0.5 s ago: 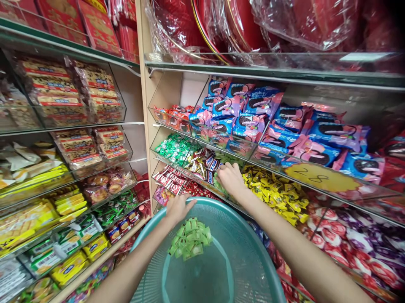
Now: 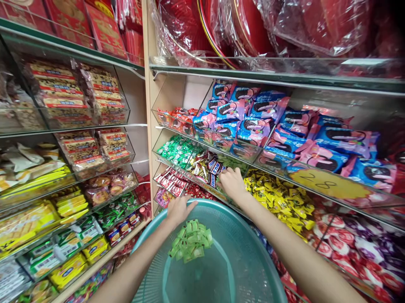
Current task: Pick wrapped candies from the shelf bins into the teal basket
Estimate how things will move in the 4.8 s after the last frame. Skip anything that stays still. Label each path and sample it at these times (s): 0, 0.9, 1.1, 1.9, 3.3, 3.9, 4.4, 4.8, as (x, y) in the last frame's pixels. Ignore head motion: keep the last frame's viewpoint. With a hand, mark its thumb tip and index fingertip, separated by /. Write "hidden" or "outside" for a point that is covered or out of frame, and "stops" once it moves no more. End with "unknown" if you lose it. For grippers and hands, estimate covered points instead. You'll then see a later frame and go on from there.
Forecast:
teal plastic basket: (205, 262) (203, 259) (201, 259) (199, 255) (201, 251) (201, 251) (198, 254) (195, 255)
pile of light green wrapped candies: (191, 241) (189, 239) (188, 239) (187, 239) (188, 235) (187, 236) (185, 236) (183, 237)
light green wrapped candy: hidden (206, 181) (191, 216) hidden hidden hidden hidden hidden
handful of light green wrapped candies: hidden hidden hidden hidden (227, 181) (222, 182) (211, 187) (198, 221)
left hand: (197, 201)/(191, 201) (195, 199)/(190, 200) (194, 200)/(189, 201) (193, 200)/(187, 200) (193, 198)/(186, 198) stops
right hand: (219, 182)/(222, 181) (209, 184)/(209, 188) (195, 212)/(194, 219) (199, 203)/(203, 212) (230, 172)/(228, 177) (219, 182)/(220, 182) (210, 196)/(212, 199) (200, 222)/(202, 225)

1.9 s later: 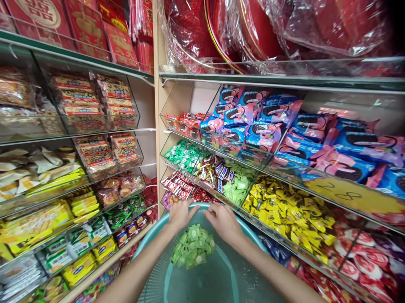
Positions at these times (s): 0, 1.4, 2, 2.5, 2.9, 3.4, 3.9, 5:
teal plastic basket: (205, 263) (207, 260) (207, 260) (204, 263) (201, 263) (200, 262) (201, 262) (177, 258)
pile of light green wrapped candies: (193, 246) (193, 242) (193, 243) (191, 242) (189, 243) (187, 243) (189, 244) (159, 249)
handful of light green wrapped candies: hidden (235, 187) (229, 188) (218, 193) (204, 227) (199, 232) hidden hidden
left hand: (199, 205)/(194, 204) (199, 203)/(192, 202) (198, 203)/(192, 203) (196, 202)/(190, 203) (196, 203)/(189, 202) (194, 203)/(188, 204) (196, 203)/(190, 204) (171, 200)/(166, 201)
right hand: (206, 209)/(210, 218) (239, 178)/(236, 182) (227, 187)/(228, 188) (217, 202)/(219, 206) (206, 229)/(208, 232) (201, 234)/(205, 237) (235, 184)/(235, 188) (175, 236)/(174, 240)

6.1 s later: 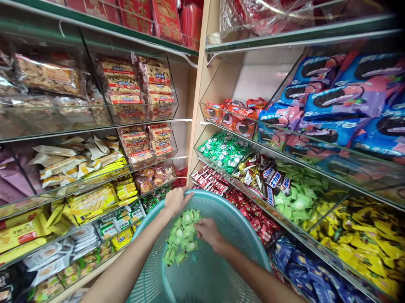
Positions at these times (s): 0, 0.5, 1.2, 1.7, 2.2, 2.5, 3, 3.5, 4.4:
teal plastic basket: (199, 252) (193, 243) (179, 225) (180, 228) (182, 230) (184, 231) stops
pile of light green wrapped candies: (182, 237) (183, 217) (179, 202) (177, 201) (175, 206) (182, 204) (183, 203) (184, 202) (178, 204)
left hand: (193, 192)/(187, 192) (197, 183)/(192, 182) (186, 174)/(182, 175) (183, 174)/(180, 175) (187, 175)/(182, 177) (189, 175)/(185, 176) (192, 175)/(188, 175) (194, 175)/(190, 175) (191, 176)/(187, 177)
right hand: (195, 226)/(197, 232) (180, 228)/(180, 226) (160, 224)/(162, 225) (171, 229)/(161, 218) (179, 221)/(169, 208) (161, 228)/(160, 207) (173, 218)/(172, 199) (172, 210)/(177, 192) (186, 203)/(184, 199)

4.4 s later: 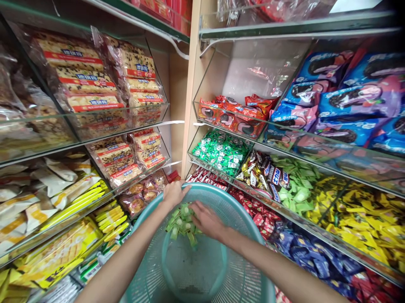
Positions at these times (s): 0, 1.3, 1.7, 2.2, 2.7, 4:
teal plastic basket: (197, 250) (193, 242) (195, 244) (189, 237) (189, 234) (191, 241)
pile of light green wrapped candies: (183, 222) (180, 224) (175, 235) (167, 237) (169, 234) (169, 235)
left hand: (192, 185)/(186, 186) (174, 187)/(168, 189) (183, 186)/(175, 189) (191, 182)/(185, 185) (193, 180)/(187, 181) (196, 181)/(189, 181)
right hand: (192, 219)/(189, 213) (255, 263)/(251, 241) (259, 247)/(245, 221) (243, 226)/(237, 216) (227, 161)/(226, 163) (197, 210)/(200, 211)

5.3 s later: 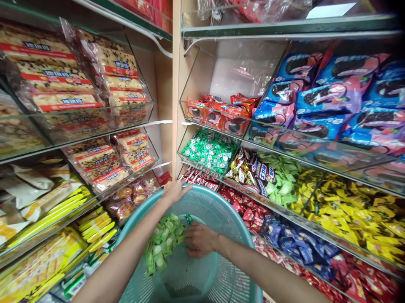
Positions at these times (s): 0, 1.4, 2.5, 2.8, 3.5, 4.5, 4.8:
teal plastic basket: (188, 251) (188, 250) (188, 251) (189, 249) (186, 238) (186, 245) (186, 246)
dark green wrapped candy: hidden hidden hidden hidden hidden (190, 202) (188, 215)
right hand: (187, 251)/(191, 245) (183, 242)/(186, 235) (184, 237)/(181, 235) (183, 235)/(180, 235) (216, 150)/(216, 151) (196, 201)/(197, 207) (189, 213)/(190, 218)

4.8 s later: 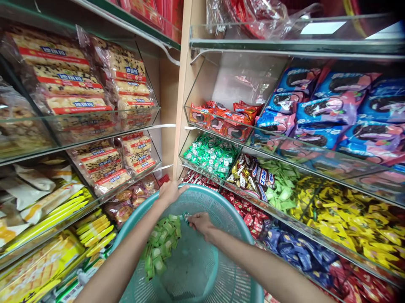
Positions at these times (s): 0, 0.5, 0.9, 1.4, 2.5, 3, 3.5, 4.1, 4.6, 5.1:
teal plastic basket: (187, 251) (187, 252) (187, 244) (183, 239) (185, 248) (183, 242) (182, 240) (181, 242) (182, 246) (181, 249)
dark green wrapped candy: (186, 218) (185, 221) (187, 222) (185, 221) (183, 221) (182, 220) (181, 219) (181, 220) (181, 220) (180, 224)
dark green wrapped candy: hidden hidden hidden (203, 153) (183, 217) (182, 216) (181, 215) (180, 216) (181, 216) hidden
dark green wrapped candy: hidden hidden hidden hidden hidden hidden (203, 163) (202, 163) (178, 199) (180, 219)
left hand: (189, 185)/(182, 185) (189, 186)/(182, 186) (188, 186)/(182, 186) (186, 186)/(180, 188) (184, 185)/(178, 186) (184, 186)/(177, 186) (182, 185)/(176, 185) (181, 185)/(175, 187) (180, 187)/(176, 187) (184, 187)/(177, 189)
right hand: (189, 217)/(191, 223) (185, 223)/(189, 230) (187, 185)/(194, 196) (204, 151)/(207, 149) (183, 212)/(186, 216) (185, 190)/(183, 192) (206, 167)/(203, 163) (204, 162)/(204, 164) (180, 196)/(177, 200) (181, 216)/(183, 219)

